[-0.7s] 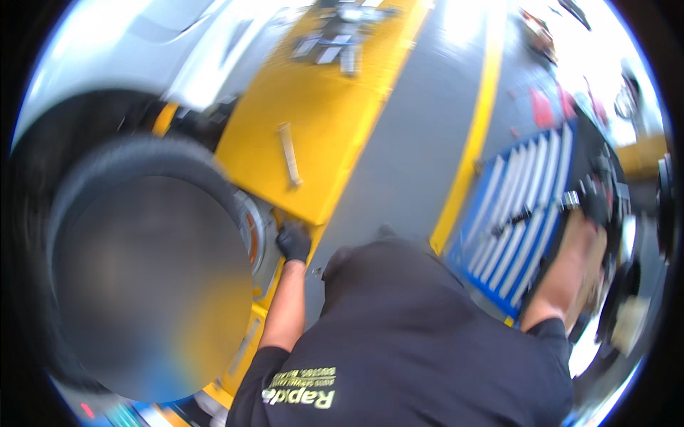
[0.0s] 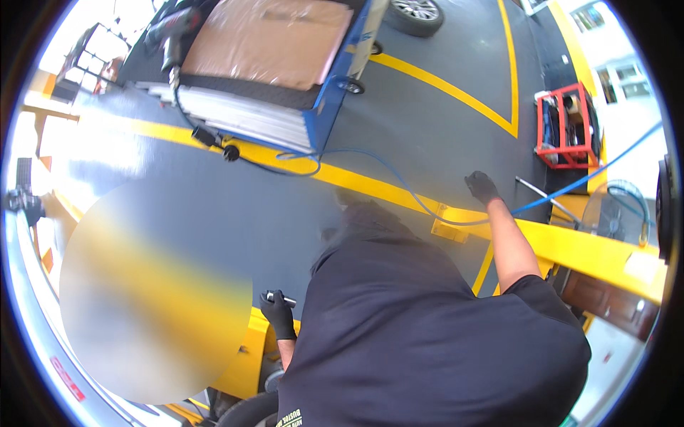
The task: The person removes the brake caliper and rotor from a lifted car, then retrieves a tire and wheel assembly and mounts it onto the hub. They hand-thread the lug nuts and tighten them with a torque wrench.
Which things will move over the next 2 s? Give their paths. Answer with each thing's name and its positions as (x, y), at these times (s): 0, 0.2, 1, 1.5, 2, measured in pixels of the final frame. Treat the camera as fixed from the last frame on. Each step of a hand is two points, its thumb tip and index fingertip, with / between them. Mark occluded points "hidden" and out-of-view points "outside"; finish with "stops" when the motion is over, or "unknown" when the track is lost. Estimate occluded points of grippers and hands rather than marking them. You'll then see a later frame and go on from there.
chrome socket: (281, 299) (279, 270) (497, 69) (496, 39) (480, 14)
left hand: (278, 291)/(275, 296) (280, 259)/(277, 258) (498, 64)/(497, 57) (501, 40)/(501, 42) (483, 18)/(486, 21)
right hand: (461, 183)/(466, 183) (462, 213)/(465, 208) (460, 206)/(458, 205) (454, 215)/(453, 218) (463, 175)/(460, 183)

